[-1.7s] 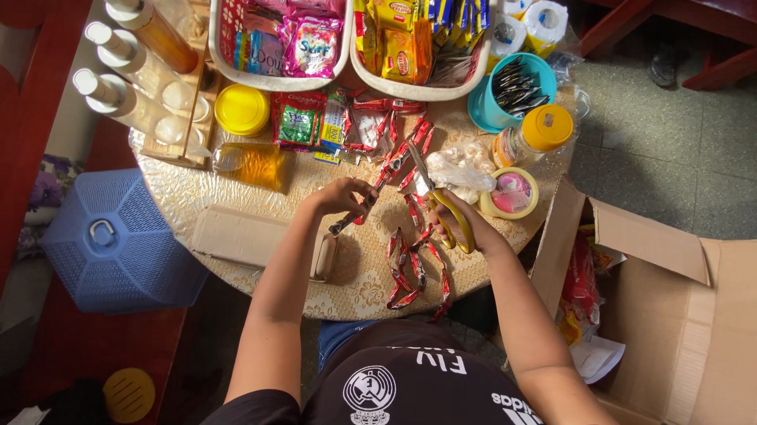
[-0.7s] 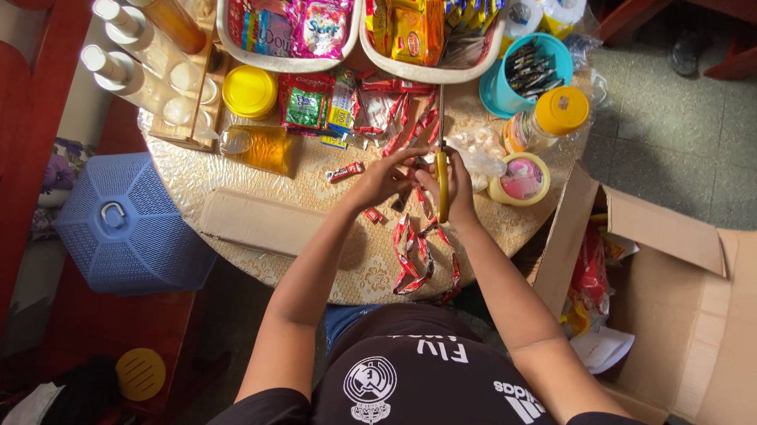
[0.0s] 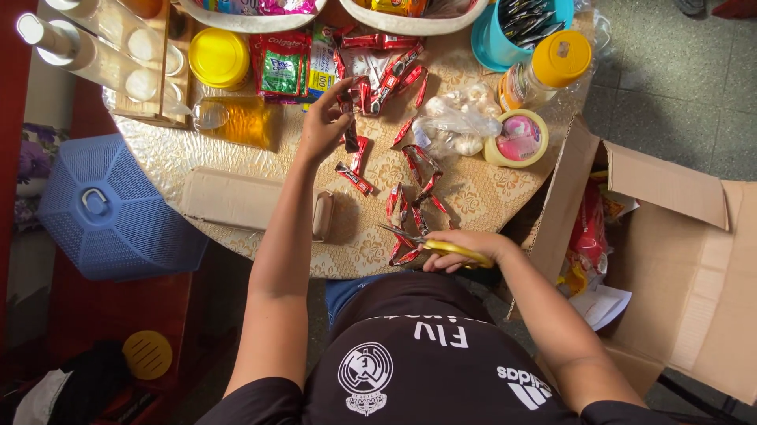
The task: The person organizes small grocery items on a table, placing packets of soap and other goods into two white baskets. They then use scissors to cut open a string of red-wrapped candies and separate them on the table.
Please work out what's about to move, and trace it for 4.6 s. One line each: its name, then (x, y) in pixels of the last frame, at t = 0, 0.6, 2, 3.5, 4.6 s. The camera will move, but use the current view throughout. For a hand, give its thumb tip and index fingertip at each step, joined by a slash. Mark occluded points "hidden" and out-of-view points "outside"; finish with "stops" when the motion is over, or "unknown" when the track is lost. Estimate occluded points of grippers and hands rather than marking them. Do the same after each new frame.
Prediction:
gold-handled scissors: (435, 246) (431, 170) (440, 142) (451, 172) (444, 171)
string of red-wrapped candy packets: (373, 97) (362, 102) (386, 91) (397, 122) (402, 128)
left hand: (349, 121)/(349, 77) (336, 111)/(331, 72) (368, 106)/(373, 80) (389, 151)/(408, 96) (390, 153)/(418, 105)
right hand: (431, 237)/(422, 249) (427, 191)/(430, 162) (434, 159)/(422, 132) (450, 190)/(440, 180) (440, 181)/(438, 188)

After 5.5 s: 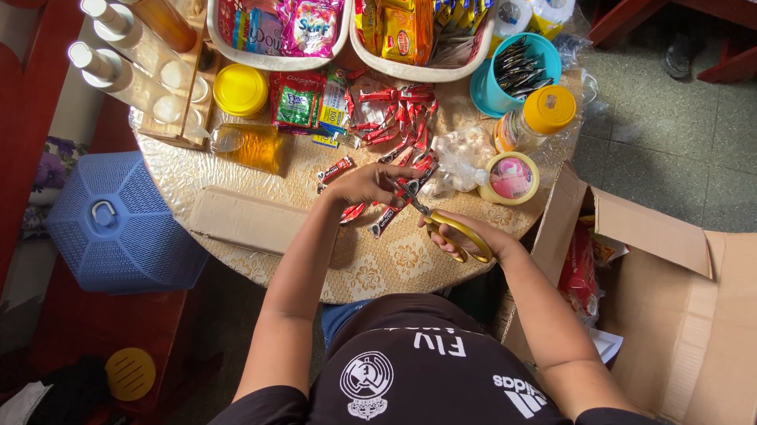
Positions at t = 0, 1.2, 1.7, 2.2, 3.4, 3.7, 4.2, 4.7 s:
gold-handled scissors: (438, 221) (463, 212) (452, 207) (449, 206) (441, 216) (452, 214) (465, 202) (469, 209)
string of red-wrapped candy packets: (409, 183) (401, 147) (407, 164) (408, 166) (411, 166) (407, 156) stops
left hand: (395, 206)/(422, 173) (394, 167)/(404, 146) (401, 192)/(414, 148) (398, 197)/(418, 152) (394, 208)/(413, 168) (391, 201)/(391, 188) (392, 196)/(405, 164) (395, 179)/(406, 151)
right hand: (436, 216)/(421, 225) (480, 231)/(443, 212) (453, 199)/(434, 208) (450, 202)/(433, 209) (440, 207)/(428, 222) (452, 206)/(439, 220) (469, 199)/(449, 204) (469, 210)/(450, 210)

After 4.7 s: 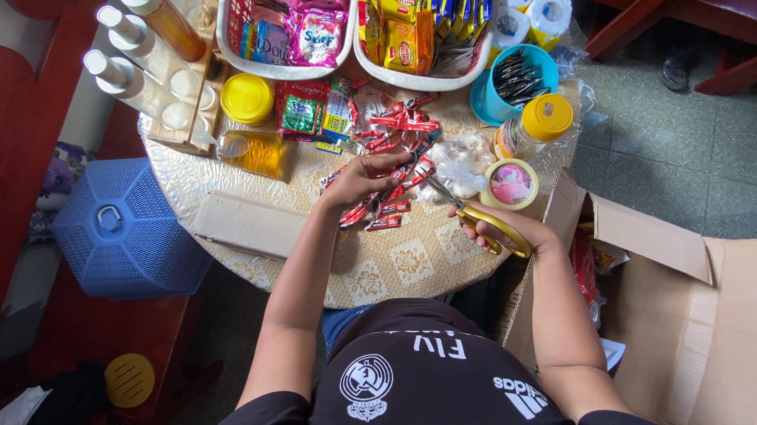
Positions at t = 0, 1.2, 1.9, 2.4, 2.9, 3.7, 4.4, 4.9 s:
gold-handled scissors: (468, 214) (455, 212) (446, 215) (438, 201) (423, 212) (412, 219) (422, 219) (416, 221)
string of red-wrapped candy packets: (410, 158) (423, 173) (424, 171) (405, 160) (403, 166) (400, 158) (406, 165) (402, 171)
left hand: (397, 183)/(408, 157) (410, 204)/(428, 165) (407, 205)/(424, 169) (391, 203)/(405, 171) (387, 187)/(385, 192) (379, 199)/(395, 152) (390, 185)/(407, 154) (377, 197)/(404, 173)
right hand: (469, 214)/(450, 214) (457, 213)/(440, 217) (455, 219)/(432, 220) (438, 209)/(423, 199) (409, 206)/(418, 194) (413, 217)/(396, 208) (423, 224)/(408, 212) (421, 218)/(405, 220)

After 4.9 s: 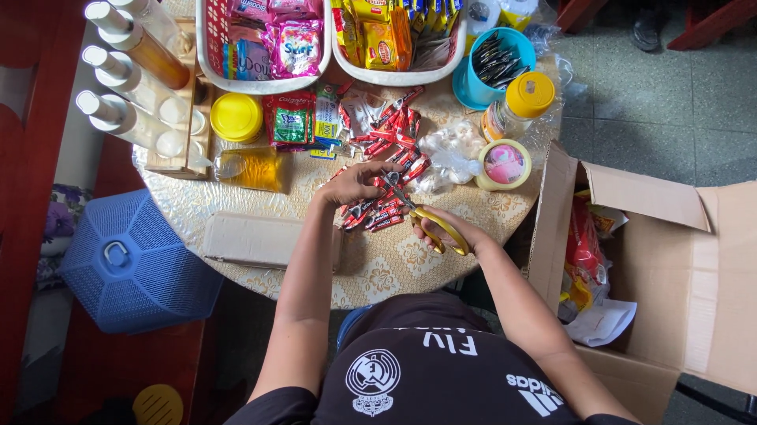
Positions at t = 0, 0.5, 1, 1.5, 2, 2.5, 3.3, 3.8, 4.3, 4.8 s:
gold-handled scissors: (419, 214) (421, 214) (418, 215) (424, 210) (435, 202) (432, 206) (433, 205) (429, 205) (428, 208) (425, 213)
string of red-wrapped candy packets: (399, 166) (402, 165) (401, 166) (397, 164) (392, 156) (397, 149) (399, 149) (401, 157) stops
left hand: (377, 195)/(401, 168) (381, 195)/(405, 169) (386, 200)/(408, 172) (392, 214)/(408, 187) (391, 189)/(389, 182) (384, 180)/(389, 156) (386, 181)/(399, 157) (383, 198)/(408, 165) stops
right hand: (423, 210)/(407, 214) (422, 218)/(413, 220) (426, 222)/(409, 222) (436, 214)/(408, 213) (433, 204)/(422, 201) (437, 208)/(421, 207) (434, 193)/(414, 204) (429, 193)/(428, 219) (429, 197)/(419, 214) (428, 204)/(412, 217)

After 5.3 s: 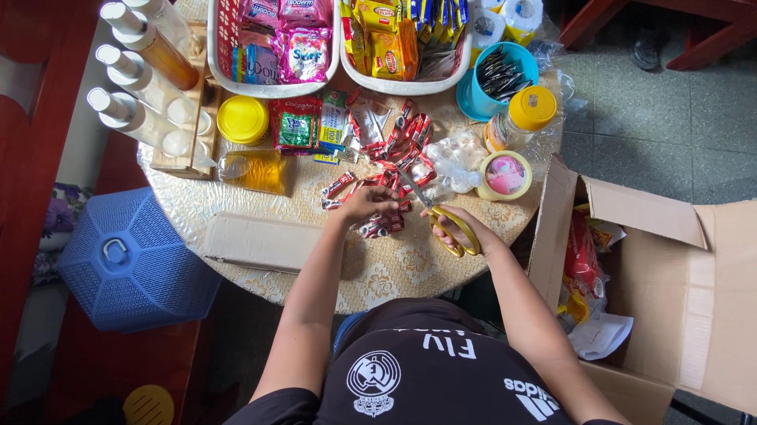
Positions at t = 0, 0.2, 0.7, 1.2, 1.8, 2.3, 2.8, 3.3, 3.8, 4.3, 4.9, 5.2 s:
gold-handled scissors: (435, 213) (437, 207) (441, 215) (440, 212) (436, 212) (438, 211) (434, 211) (435, 213) (447, 206) (452, 210) stops
left hand: (395, 208)/(396, 198) (392, 186)/(395, 178) (390, 173)/(395, 153) (393, 199)/(413, 162) (394, 201)/(415, 166) (395, 200)/(416, 166) (395, 200)/(416, 165) (392, 211)/(398, 190) (392, 191)/(392, 171) (396, 183)/(403, 168) (393, 177)/(395, 166) (398, 183)/(404, 161)
right hand: (438, 214)/(422, 216) (444, 209)/(424, 209) (449, 221)/(423, 214) (441, 208)/(423, 213) (437, 204)/(420, 215) (445, 218)/(423, 212) (441, 218)/(418, 216) (438, 216)/(419, 215) (453, 210)/(433, 209) (461, 215)/(434, 210) (457, 225)/(433, 213) (453, 217)/(432, 215)

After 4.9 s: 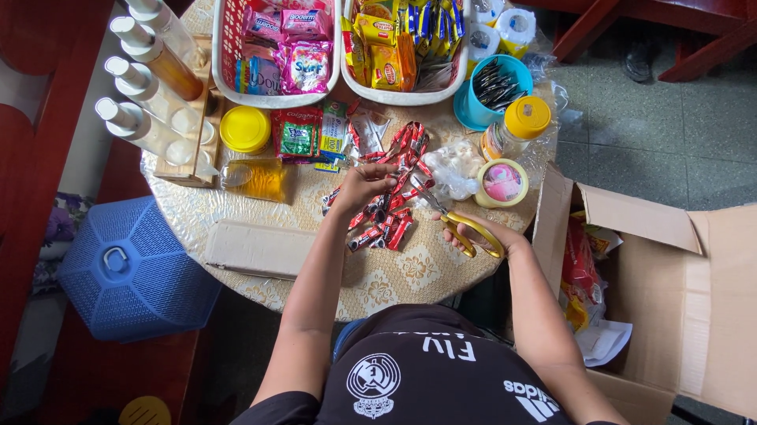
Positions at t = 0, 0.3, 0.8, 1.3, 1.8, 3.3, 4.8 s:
gold-handled scissors: (451, 218) (451, 217) (440, 207) (439, 212) (440, 211) (459, 215) (445, 214)
string of red-wrapped candy packets: (405, 161) (408, 159) (414, 165) (414, 172) (402, 169) (414, 154) (419, 174)
left hand: (394, 181)/(396, 170) (398, 187)/(404, 165) (405, 193)/(412, 169) (402, 197)/(411, 175) (396, 209)/(400, 194) (402, 182)/(410, 159) (408, 202)/(418, 176)
right hand: (457, 227)/(433, 217) (453, 220)/(432, 218) (443, 198)/(426, 210) (439, 202)/(424, 214) (445, 213)/(426, 213) (466, 224)/(441, 213) (446, 204)/(432, 218)

